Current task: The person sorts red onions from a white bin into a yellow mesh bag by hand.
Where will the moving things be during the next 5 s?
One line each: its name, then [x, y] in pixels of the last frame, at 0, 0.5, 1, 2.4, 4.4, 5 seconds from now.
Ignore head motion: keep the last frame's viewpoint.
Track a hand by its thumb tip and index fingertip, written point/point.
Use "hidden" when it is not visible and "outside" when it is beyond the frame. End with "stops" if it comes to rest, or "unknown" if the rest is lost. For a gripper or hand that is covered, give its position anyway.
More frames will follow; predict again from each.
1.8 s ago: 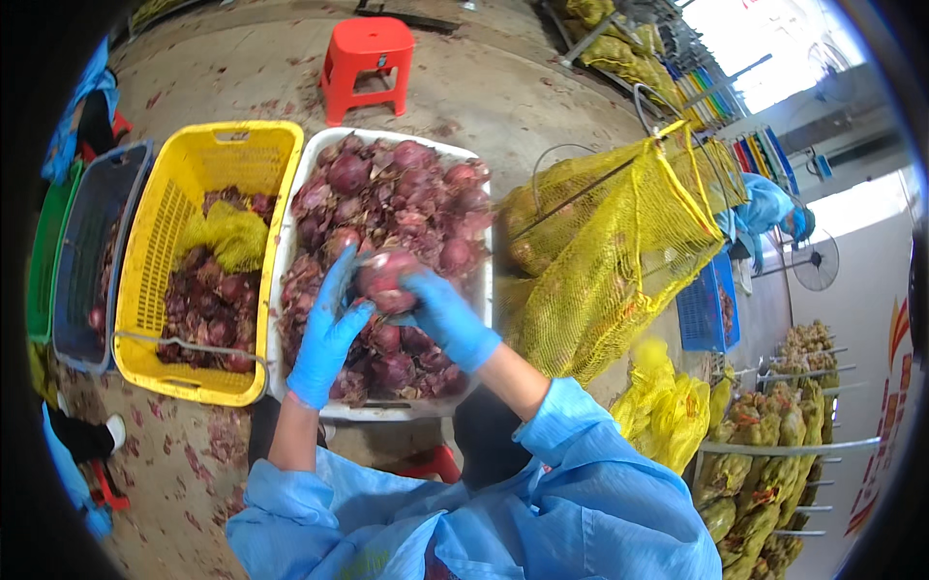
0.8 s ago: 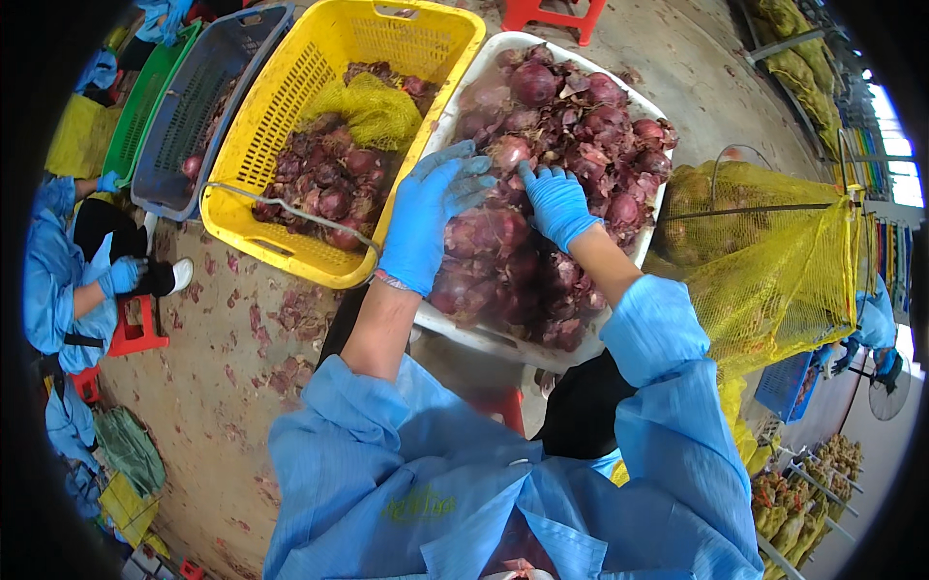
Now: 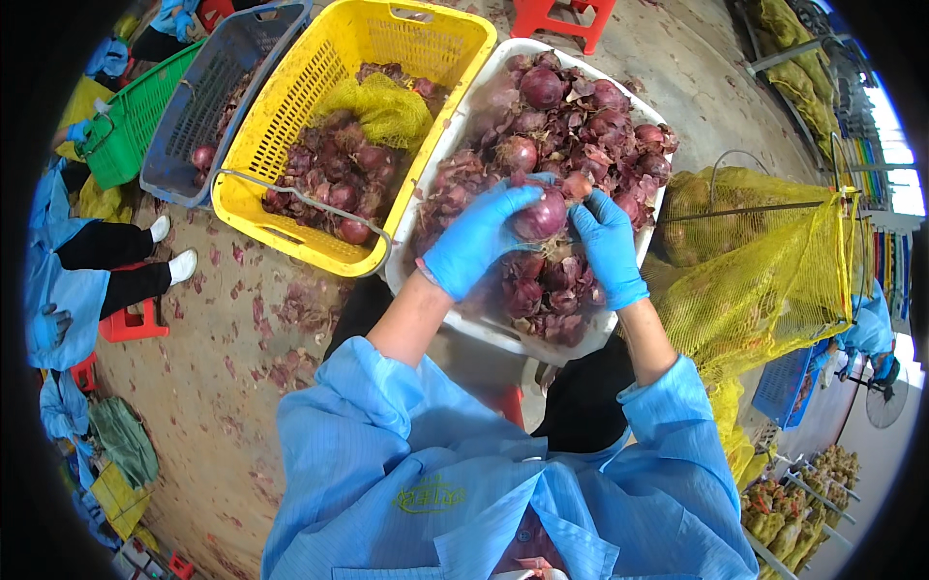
red onion: [539, 213] [541, 208] [645, 239] hidden hidden hidden
yellow mesh bag: [755, 278] [755, 278] [755, 278] [743, 299] [726, 298] [752, 293]
left hand: [531, 190]/[550, 183] [559, 237]/[549, 157] [554, 226]/[567, 213] [530, 203]/[540, 197] [725, 389]/[723, 395] [728, 357]/[731, 347]
right hand: [571, 205]/[570, 185] [549, 210]/[551, 173] [675, 232]/[649, 224] [780, 312]/[782, 310] [630, 379]/[622, 372] [629, 378]/[622, 370]

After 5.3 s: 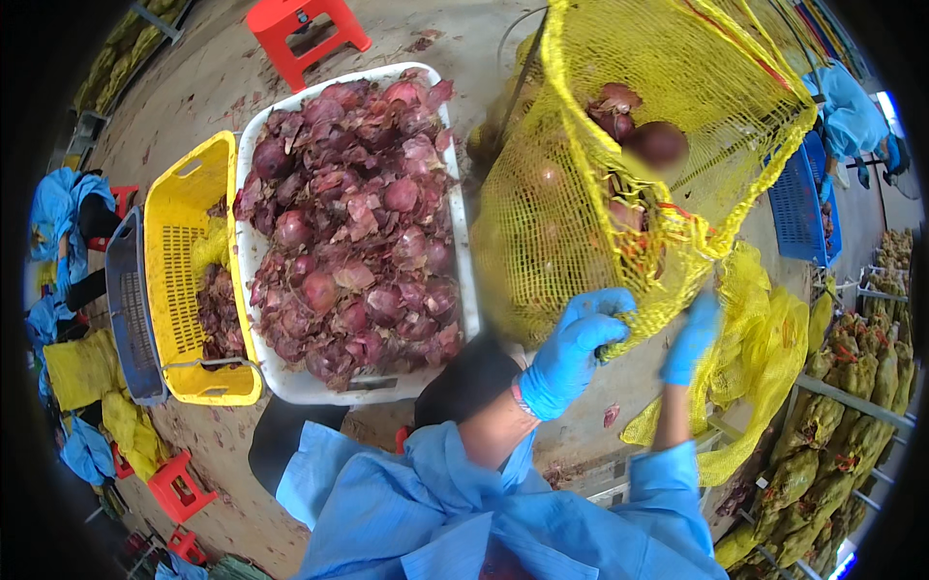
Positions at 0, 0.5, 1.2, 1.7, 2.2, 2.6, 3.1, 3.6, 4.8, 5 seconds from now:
orange-red onion: [318, 291] [318, 291] [318, 291] [318, 291] [318, 291] [318, 291] [311, 275] [303, 256] [420, 138] outside
red onion: hidden hidden hidden hidden [286, 333] [286, 333] [275, 327] [261, 321] [273, 329] [285, 327]
yellow mesh bag: [617, 174] [631, 191] [640, 174] [634, 176] [619, 163] [608, 168] [627, 158] stops
left hand: [615, 331]/[629, 316] [655, 353]/[654, 352] [644, 358]/[630, 361] [650, 347]/[638, 348] [643, 307]/[636, 305] [576, 335]/[582, 314] [318, 333]/[301, 300] [252, 310]/[265, 295] [257, 299]/[287, 280] [267, 294]/[290, 277]
right hand: [665, 292]/[658, 279] [646, 130]/[647, 120] [659, 145]/[660, 139] [679, 173]/[679, 166] [709, 142]/[703, 137] [681, 167]/[663, 125] [334, 302]/[320, 264] [306, 234]/[303, 235] [489, 86]/[424, 95] unknown

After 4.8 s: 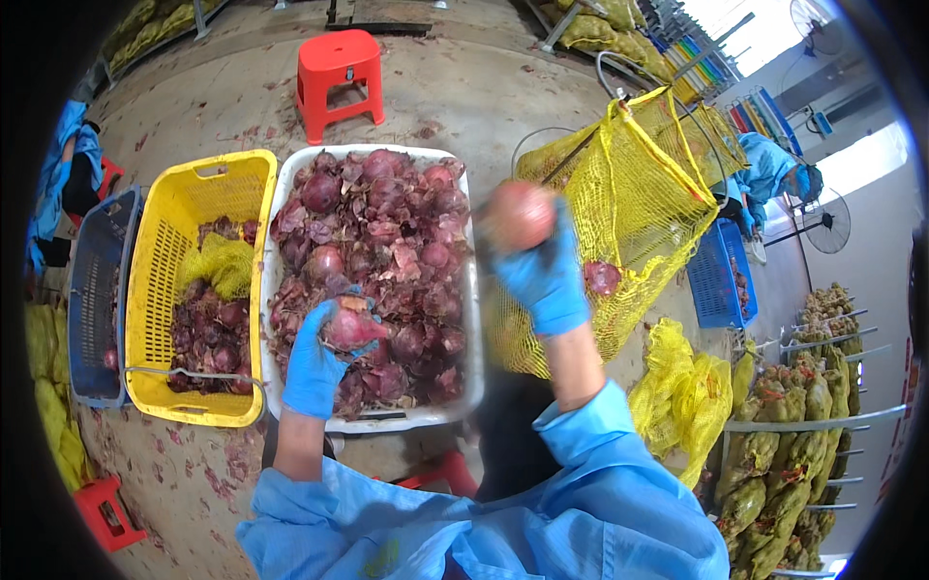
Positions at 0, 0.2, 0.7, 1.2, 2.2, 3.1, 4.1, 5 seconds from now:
orange-red onion: [520, 215] [689, 135] hidden hidden hidden hidden hidden hidden
red onion: [350, 328] [357, 330] [331, 331] [356, 329] hidden hidden hidden hidden
red onion: [409, 342] [409, 342] [409, 342] [409, 342] [409, 342] hidden [357, 317] [344, 307]
yellow mesh bag: [610, 232] [610, 232] [610, 232] [610, 232] [603, 267] [558, 273] stops
left hand: [323, 303]/[351, 296] [328, 303]/[354, 294] [306, 302]/[331, 288] [332, 302]/[346, 285] [319, 298]/[342, 286] [251, 300]/[273, 278] [314, 309]/[340, 294] [356, 335]/[315, 275]
right hand: [566, 197]/[519, 190] [714, 145]/[673, 120] [347, 343]/[346, 284] [379, 306]/[356, 317] [635, 265]/[653, 267] [383, 359]/[369, 335] [364, 304]/[369, 282] [363, 311]/[353, 288]

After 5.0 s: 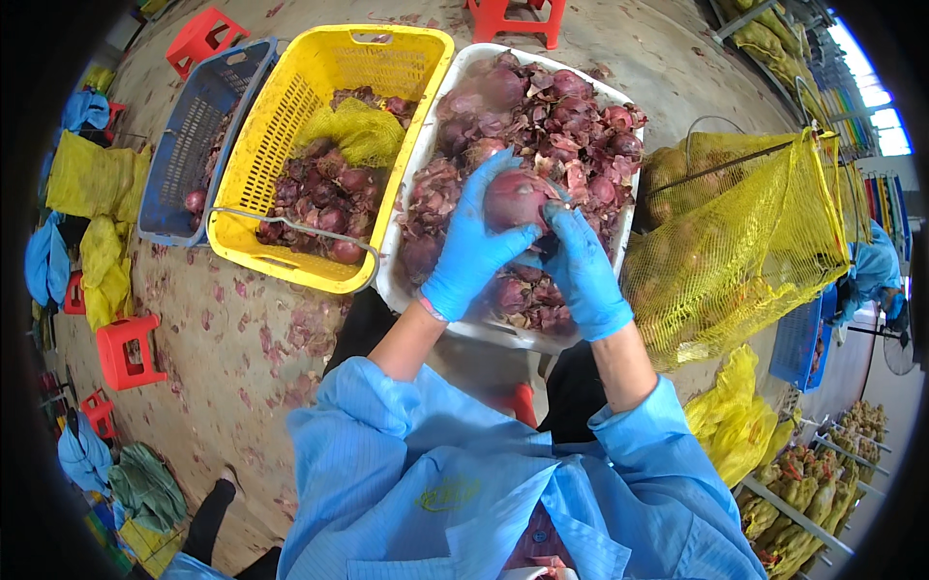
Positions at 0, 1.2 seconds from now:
left hand: [540, 231]/[514, 156] [437, 156]/[437, 138]
right hand: [557, 210]/[541, 184] [569, 237]/[552, 216]

